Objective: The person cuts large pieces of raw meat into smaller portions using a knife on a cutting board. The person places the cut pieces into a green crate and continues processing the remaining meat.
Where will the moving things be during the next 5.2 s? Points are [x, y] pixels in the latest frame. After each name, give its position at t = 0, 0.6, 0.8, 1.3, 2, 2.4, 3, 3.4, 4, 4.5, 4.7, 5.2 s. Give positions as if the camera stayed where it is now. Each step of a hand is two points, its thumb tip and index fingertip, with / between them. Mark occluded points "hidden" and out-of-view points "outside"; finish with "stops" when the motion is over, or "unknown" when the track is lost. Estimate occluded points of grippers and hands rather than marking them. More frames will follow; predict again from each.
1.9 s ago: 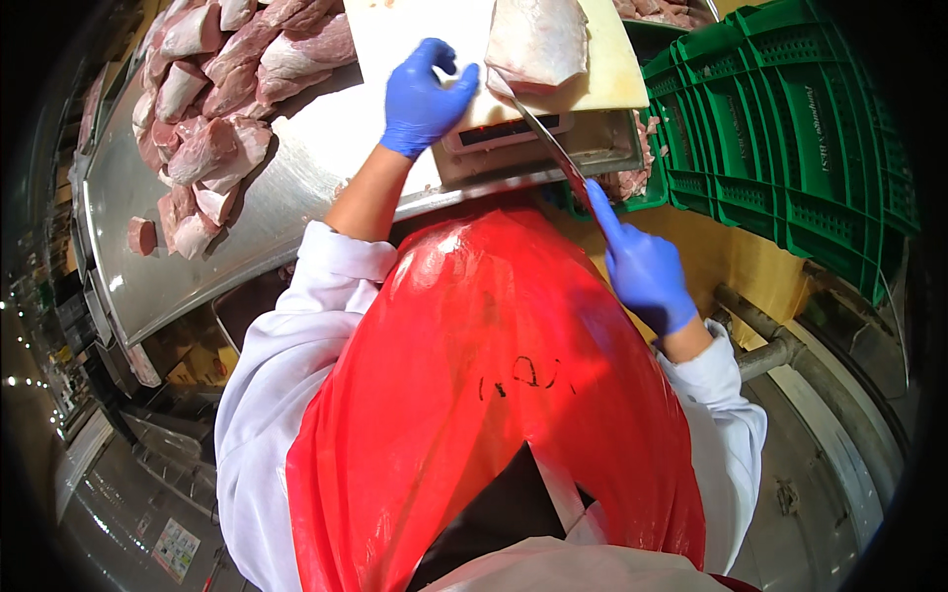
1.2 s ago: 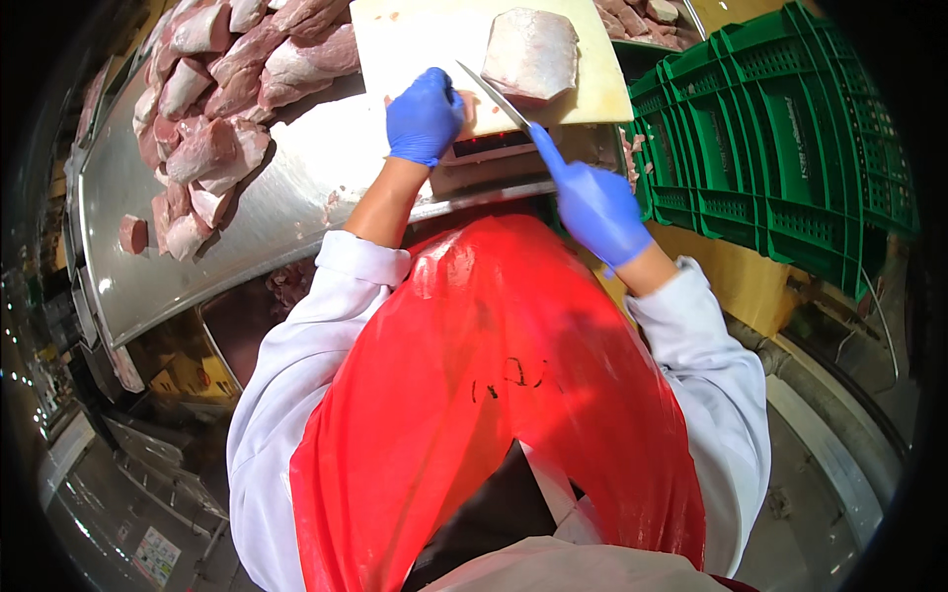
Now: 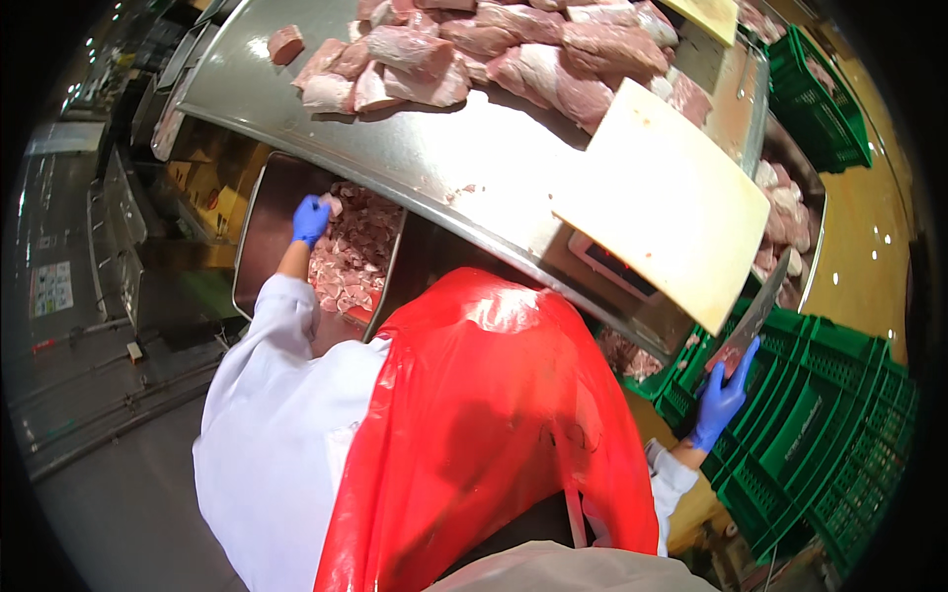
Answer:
large butcher knife: [748, 326] [712, 271] [697, 266] [700, 381] [721, 375] [719, 296] [660, 224] [654, 217] [654, 217] [653, 224] [660, 283] [680, 229]
narrow pink meat piece: [409, 49] [423, 37] [423, 44] [468, 134] [470, 142] stops
left hand: [332, 199]/[325, 196] [442, 95]/[460, 61] [441, 103]/[460, 70] [467, 138]/[484, 101] [640, 227]/[646, 160] [642, 196]/[627, 183] [640, 223]/[631, 219] [637, 224]/[628, 221] [636, 216]/[629, 207] [634, 230]/[635, 222] [628, 228]/[630, 221] [601, 196]/[603, 185]
right hand: [725, 364]/[759, 342] [681, 322]/[725, 291] [667, 322]/[707, 290] [665, 408]/[710, 393] [692, 391]/[715, 381] [695, 309]/[722, 293] [660, 271]/[673, 230] [671, 278]/[668, 233] [674, 292]/[671, 239] [667, 304]/[667, 253] [674, 368]/[674, 312] [658, 274]/[694, 243]

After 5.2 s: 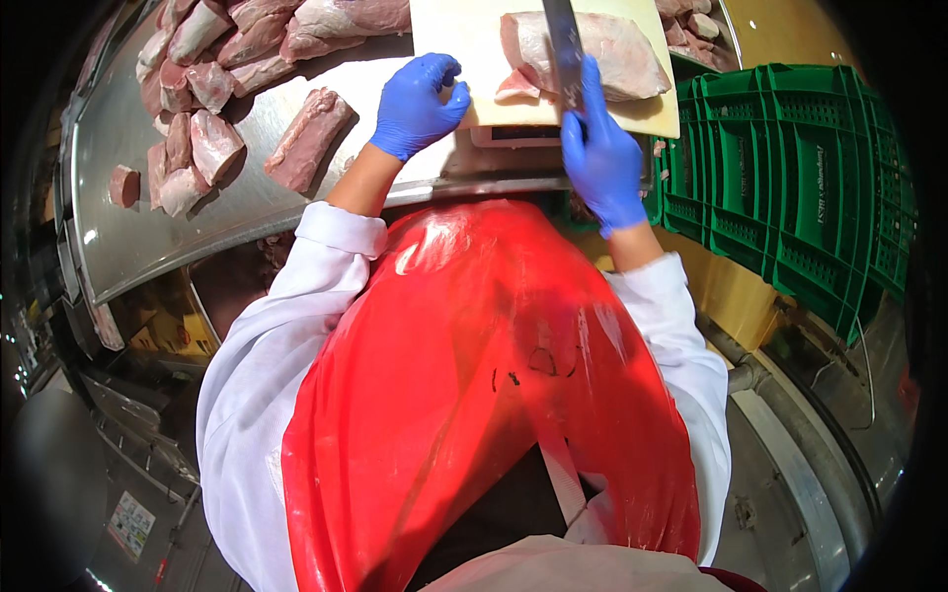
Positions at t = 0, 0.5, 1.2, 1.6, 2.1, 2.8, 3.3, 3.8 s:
large butcher knife: [566, 59] [622, 84] [549, 124] [607, 101] [529, 75] [580, 28] [552, 94] [566, 45]
thin pink meat trimmings: [515, 87] [515, 87] [515, 87] [522, 88] [522, 55] [551, 70] [523, 65] [484, 57]
left hand: [461, 85]/[455, 73] [449, 45]/[427, 9] [468, 24]/outside [512, 51]/[498, 48] [483, 37]/[483, 26] [539, 38]/[543, 35] [507, 30]/[505, 27] [523, 95]/[523, 75]
right hand: [578, 120]/[592, 64] [618, 66]/[656, 13] [573, 219]/[572, 159] [592, 148]/[634, 94] [522, 143]/[555, 83] [582, 30]/outside [601, 186]/[577, 108] [578, 119]/[584, 56]

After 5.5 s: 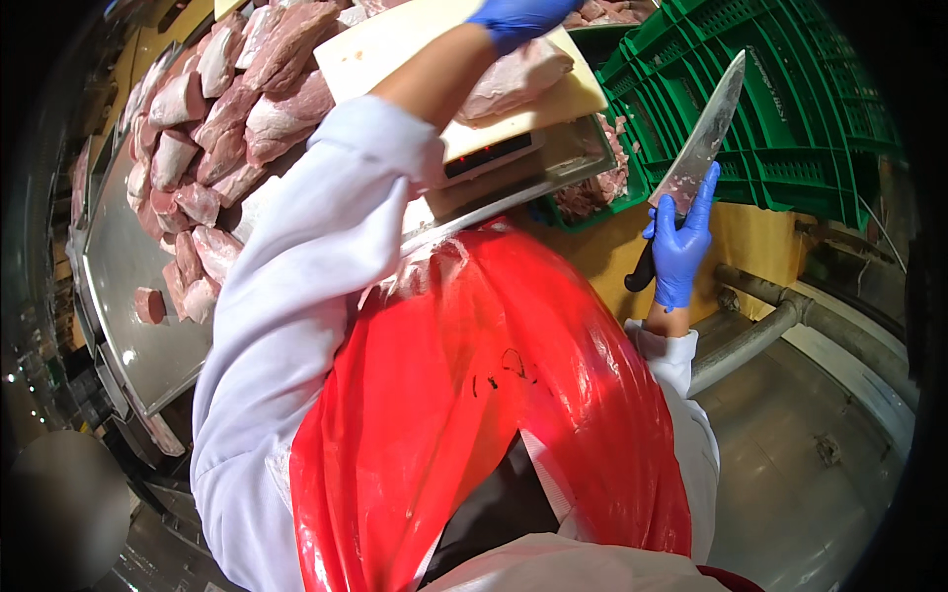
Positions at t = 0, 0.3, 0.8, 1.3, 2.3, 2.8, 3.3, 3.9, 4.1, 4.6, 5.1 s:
large butcher knife: [693, 160] [635, 101] [513, 18] [473, 93] [557, 107] [451, 110] [616, 154] [569, 99] [545, 59] [472, 106] [586, 180]
thick fat-covered pork loin: [514, 78] [484, 68] [480, 80] [480, 80] [480, 80] [480, 80] [480, 80] [482, 78] [481, 78] [497, 77] [497, 77]
small fatty meat slice: hidden hidden hidden hidden [452, 125] [440, 121] [297, 84] hidden hidden hidden hidden
left hand: outside/[571, 3] [445, 5]/[432, 9] [454, 139]/[432, 116] [436, 125]/[430, 124] [451, 137]/[447, 114] [422, 136]/[423, 127] [302, 75]/[301, 64] [439, 38]/[439, 37] [439, 72]/[422, 63] [429, 124]/[437, 111] [432, 126]/[461, 103]
right hand: [663, 199]/[714, 171] [609, 137]/[617, 121] [496, 17]/[498, 6] [509, 132]/[495, 80] [595, 171]/[583, 116] [520, 164]/[479, 115] [633, 227]/[645, 176] [555, 120]/[588, 74] [540, 79]/[556, 29] [537, 173]/[506, 129] [623, 243]/[614, 190]

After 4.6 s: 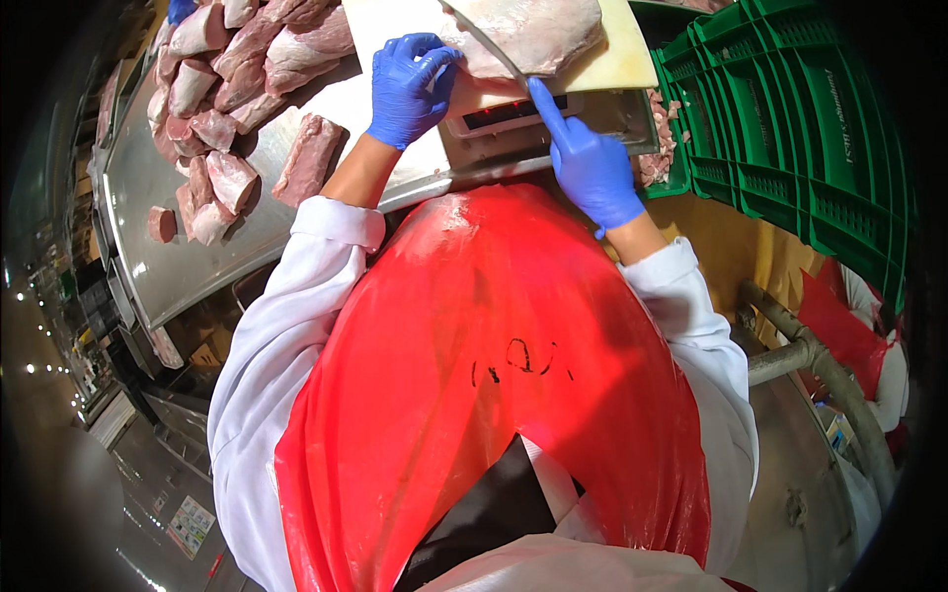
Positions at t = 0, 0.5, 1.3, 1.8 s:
large butcher knife: [501, 56] [616, 159] [501, 54] [580, 142]
pink meat end slice: hidden hidden [485, 71] [446, 54]
left hand: [451, 69]/[461, 57] [453, 72]/[488, 51] [455, 71]/[474, 59] [423, 70]/[424, 50]
right hand: [564, 140]/[535, 86] [644, 237]/[646, 177] [550, 146]/[527, 67] [598, 236]/[604, 171]

